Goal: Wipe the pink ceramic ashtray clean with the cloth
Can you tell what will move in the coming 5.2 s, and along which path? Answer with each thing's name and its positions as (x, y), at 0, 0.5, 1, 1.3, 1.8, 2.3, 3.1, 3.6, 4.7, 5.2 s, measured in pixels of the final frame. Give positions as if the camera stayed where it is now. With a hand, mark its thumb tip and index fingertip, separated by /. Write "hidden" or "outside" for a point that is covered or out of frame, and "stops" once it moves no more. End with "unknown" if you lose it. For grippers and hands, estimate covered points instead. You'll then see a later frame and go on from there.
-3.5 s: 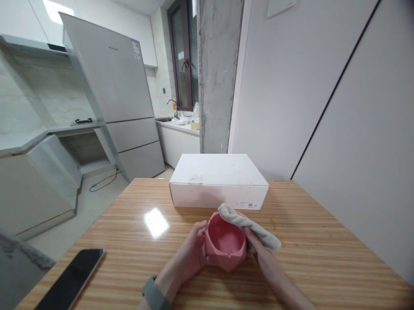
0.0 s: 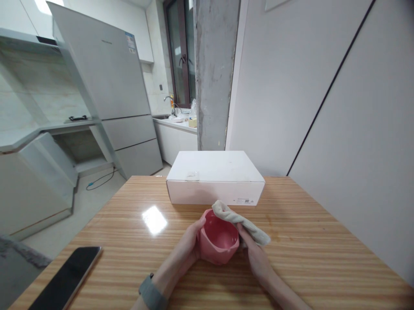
pink ceramic ashtray: (219, 239) (219, 238) (218, 228) (216, 225) (222, 228) (218, 225) (213, 221) (221, 219) (224, 228) (220, 230)
left hand: (207, 217)/(217, 215) (203, 214)/(219, 221) (205, 217)/(217, 213) (219, 238)/(207, 202) (211, 227)/(217, 214) (203, 213)/(216, 212) (204, 218)/(211, 209) (205, 217)/(217, 212) (210, 227)/(215, 210) (210, 227)/(210, 212)

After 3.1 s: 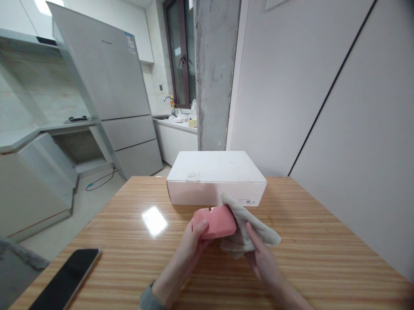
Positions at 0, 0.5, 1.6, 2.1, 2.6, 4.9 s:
pink ceramic ashtray: (215, 222) (223, 220) (226, 230) (221, 232) (231, 233) (224, 234)
left hand: (205, 219)/(212, 211) (206, 219)/(218, 213) (212, 229)/(216, 211) (211, 228)/(211, 213) (215, 236)/(219, 214) (208, 224)/(218, 214)
right hand: (246, 221)/(234, 216) (251, 214)/(236, 211) unknown

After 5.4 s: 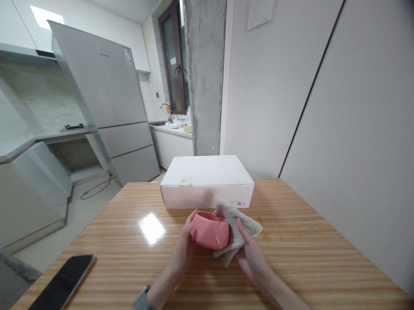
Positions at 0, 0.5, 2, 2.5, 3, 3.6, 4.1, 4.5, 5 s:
pink ceramic ashtray: (210, 231) (210, 232) (216, 229) (212, 231) (219, 229) (210, 228) (219, 234) (212, 225) (217, 245)
light grey cloth: (235, 227) (236, 227) (241, 224) (238, 227) (242, 221) (240, 225) (242, 221) (243, 225) (243, 226)
left hand: (194, 220)/(198, 210) (203, 227)/(205, 214) (202, 227)/(201, 213) (206, 230)/(204, 214) (204, 225)/(204, 211) (204, 229)/(201, 212) (209, 236)/(206, 212) (201, 224)/(208, 214) (196, 221)/(231, 247)
right hand: (234, 219)/(220, 221) (235, 219)/(220, 219) (238, 215)/(227, 212) (237, 217)/(223, 216) (239, 214)/(228, 213) (239, 217)/(228, 214) (241, 213)/(226, 213) (241, 221)/(231, 217) (239, 227)/(228, 222)

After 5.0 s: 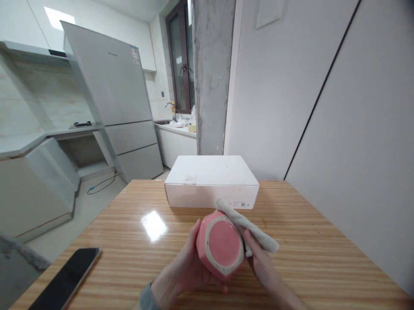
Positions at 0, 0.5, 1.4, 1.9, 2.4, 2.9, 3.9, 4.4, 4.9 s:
pink ceramic ashtray: (220, 245) (210, 229) (211, 226) (216, 233) (213, 229) (215, 227) (218, 234) (215, 230) (217, 236)
light grey cloth: (247, 227) (239, 228) (237, 229) (238, 230) (235, 228) (237, 228) (240, 228) stops
left hand: (199, 220)/(234, 247) (194, 214)/(219, 221) (205, 223)/(202, 213) (208, 224)/(205, 212) (210, 225)/(204, 211) (207, 224)/(201, 210) (214, 246)/(212, 212) (219, 247)/(204, 207) (213, 246)/(211, 211)
right hand: (243, 228)/(232, 223) (233, 232)/(227, 218) (237, 222)/(223, 235) (237, 221)/(224, 221) (234, 221)/(220, 229) unknown

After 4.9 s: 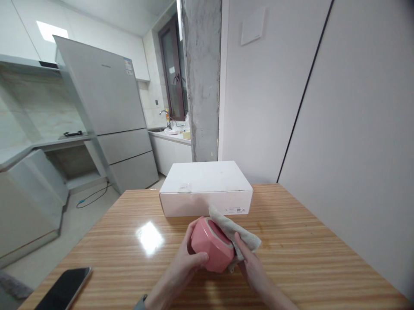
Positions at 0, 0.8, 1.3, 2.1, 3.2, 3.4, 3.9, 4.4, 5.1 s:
left hand: (208, 255)/(206, 219) (199, 235)/(199, 216) (207, 250)/(204, 218) (201, 238)/(205, 220) (207, 244)/(207, 221) (213, 252)/(201, 218) (203, 238)/(199, 215) (215, 253)/(200, 218) (207, 241)/(204, 219)

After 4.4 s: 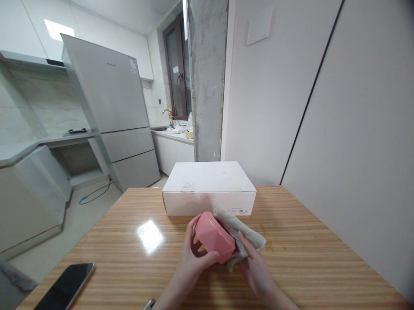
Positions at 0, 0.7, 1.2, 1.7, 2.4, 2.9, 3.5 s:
light grey cloth: (238, 232) (241, 230) (242, 233) (236, 237) (236, 240) (236, 239) (235, 243)
left hand: (219, 253)/(203, 218) (210, 241)/(207, 219) (192, 228)/(203, 225) (204, 235)/(202, 217) (212, 245)/(201, 214) (219, 254)/(205, 219) (208, 235)/(200, 217)
right hand: (237, 231)/(226, 232) (239, 231)/(231, 230) (242, 226)/(234, 224) (233, 231)/(221, 228) (232, 238)/(220, 233) (235, 236)/(219, 234) (232, 252)/(222, 238)

